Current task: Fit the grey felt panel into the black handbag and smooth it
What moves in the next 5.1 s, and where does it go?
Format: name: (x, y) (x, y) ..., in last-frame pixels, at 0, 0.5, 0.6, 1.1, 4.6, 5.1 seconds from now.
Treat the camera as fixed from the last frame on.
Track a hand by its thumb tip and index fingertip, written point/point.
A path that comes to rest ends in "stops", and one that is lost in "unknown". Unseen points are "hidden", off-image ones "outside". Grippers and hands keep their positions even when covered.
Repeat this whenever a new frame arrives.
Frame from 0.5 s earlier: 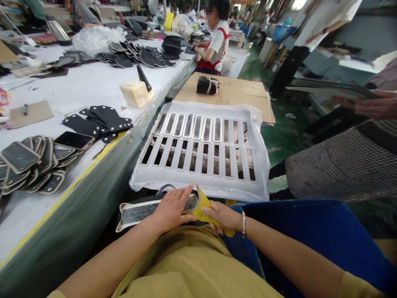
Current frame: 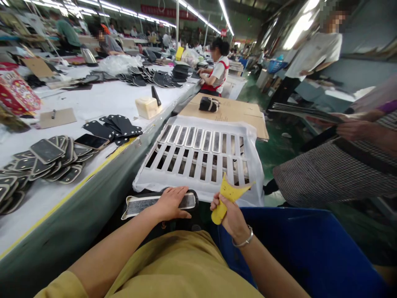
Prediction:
yellow plastic scraper: (227, 197) (216, 185) (211, 185) (212, 175) hidden hidden
right hand: (219, 195)/(216, 198) (208, 178)/(203, 186) (205, 179)/(200, 188) (206, 171)/(202, 180) (343, 218)/(283, 198) unknown

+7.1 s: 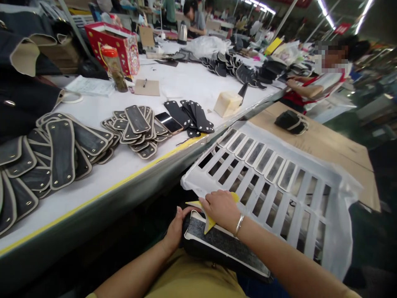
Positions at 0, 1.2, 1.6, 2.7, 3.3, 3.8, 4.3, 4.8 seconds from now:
yellow plastic scraper: (210, 212) (199, 203) (200, 205) (203, 206) (213, 225) (230, 234) outside outside
left hand: (180, 206)/(198, 210) (171, 209)/(194, 209) (173, 212)/(193, 213) (181, 221)/(181, 217) (191, 213)/(196, 208) (201, 214)/(206, 213) (186, 250)/(185, 214) (196, 236)/(194, 209)
right hand: (200, 198)/(208, 205) (180, 206)/(189, 200) (181, 208)/(190, 202) (183, 208)/(192, 203) (194, 209)/(202, 213) (214, 214)/(224, 220) outside outside/(216, 285)

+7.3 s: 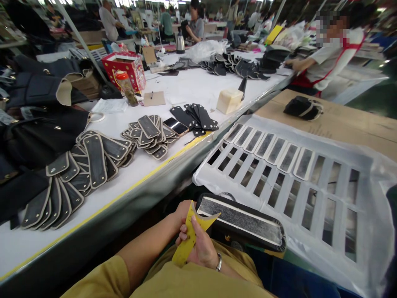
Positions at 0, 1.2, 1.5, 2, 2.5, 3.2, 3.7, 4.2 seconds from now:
yellow plastic scraper: (192, 232) (206, 243) (225, 253) (221, 204) (188, 198) (197, 187) (310, 204) (300, 211)
black handbag with grey felt base: (241, 222) (249, 231) (246, 232) (247, 234) (238, 227) (245, 228) (239, 230) (241, 229)
left hand: (203, 203)/(198, 209) (216, 198)/(217, 196) (199, 194)/(210, 192) (197, 216)/(200, 199) (195, 213)/(200, 201) (198, 220)/(199, 199) (204, 217)/(204, 200) (207, 219)/(203, 201)
right hand: (193, 215)/(185, 219) (206, 221)/(201, 229) (220, 236)/(212, 243) (214, 193)/(209, 193) (185, 194)/(188, 192) (187, 193)/(187, 196) (294, 208)/(296, 207) (297, 217)/(305, 215)

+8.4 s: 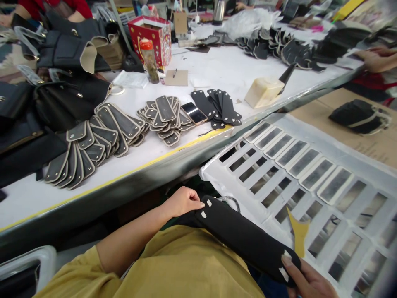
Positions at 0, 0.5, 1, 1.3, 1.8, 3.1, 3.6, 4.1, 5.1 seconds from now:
black handbag with grey felt base: (239, 244) (239, 244) (239, 244) (239, 244) (244, 243) (240, 237) (247, 239) (250, 245) (247, 246)
left hand: (205, 205)/(199, 207) (204, 205)/(198, 207) (204, 205)/(197, 205) (204, 206)/(199, 202) (206, 210)/(219, 217) (250, 261)/(257, 250) (270, 274)/(285, 264) (273, 276)/(297, 273) (272, 279)/(296, 273)

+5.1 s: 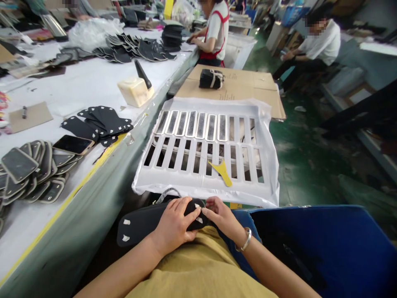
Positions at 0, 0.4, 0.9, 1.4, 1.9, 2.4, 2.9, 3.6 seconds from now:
black handbag with grey felt base: (163, 225) (169, 225) (159, 228) (155, 226) (156, 225) (154, 223) (158, 219) (156, 218)
black oblong panel with metal studs: (163, 222) (166, 216) (155, 222) (154, 220) (153, 220) (149, 219) stops
left hand: (194, 228)/(201, 209) (152, 239)/(156, 202) (138, 240)/(142, 202) (135, 245)/(136, 203) (121, 250)/(104, 212) (103, 250)/(107, 211) (116, 220)/(115, 204) (110, 232)/(114, 211)
right hand: (203, 210)/(206, 205) (188, 219)/(183, 196) (174, 231)/(165, 207) (154, 238)/(148, 210) (150, 239)/(145, 210) (133, 238)/(127, 211) (132, 237)/(129, 210) (126, 239)/(122, 211)

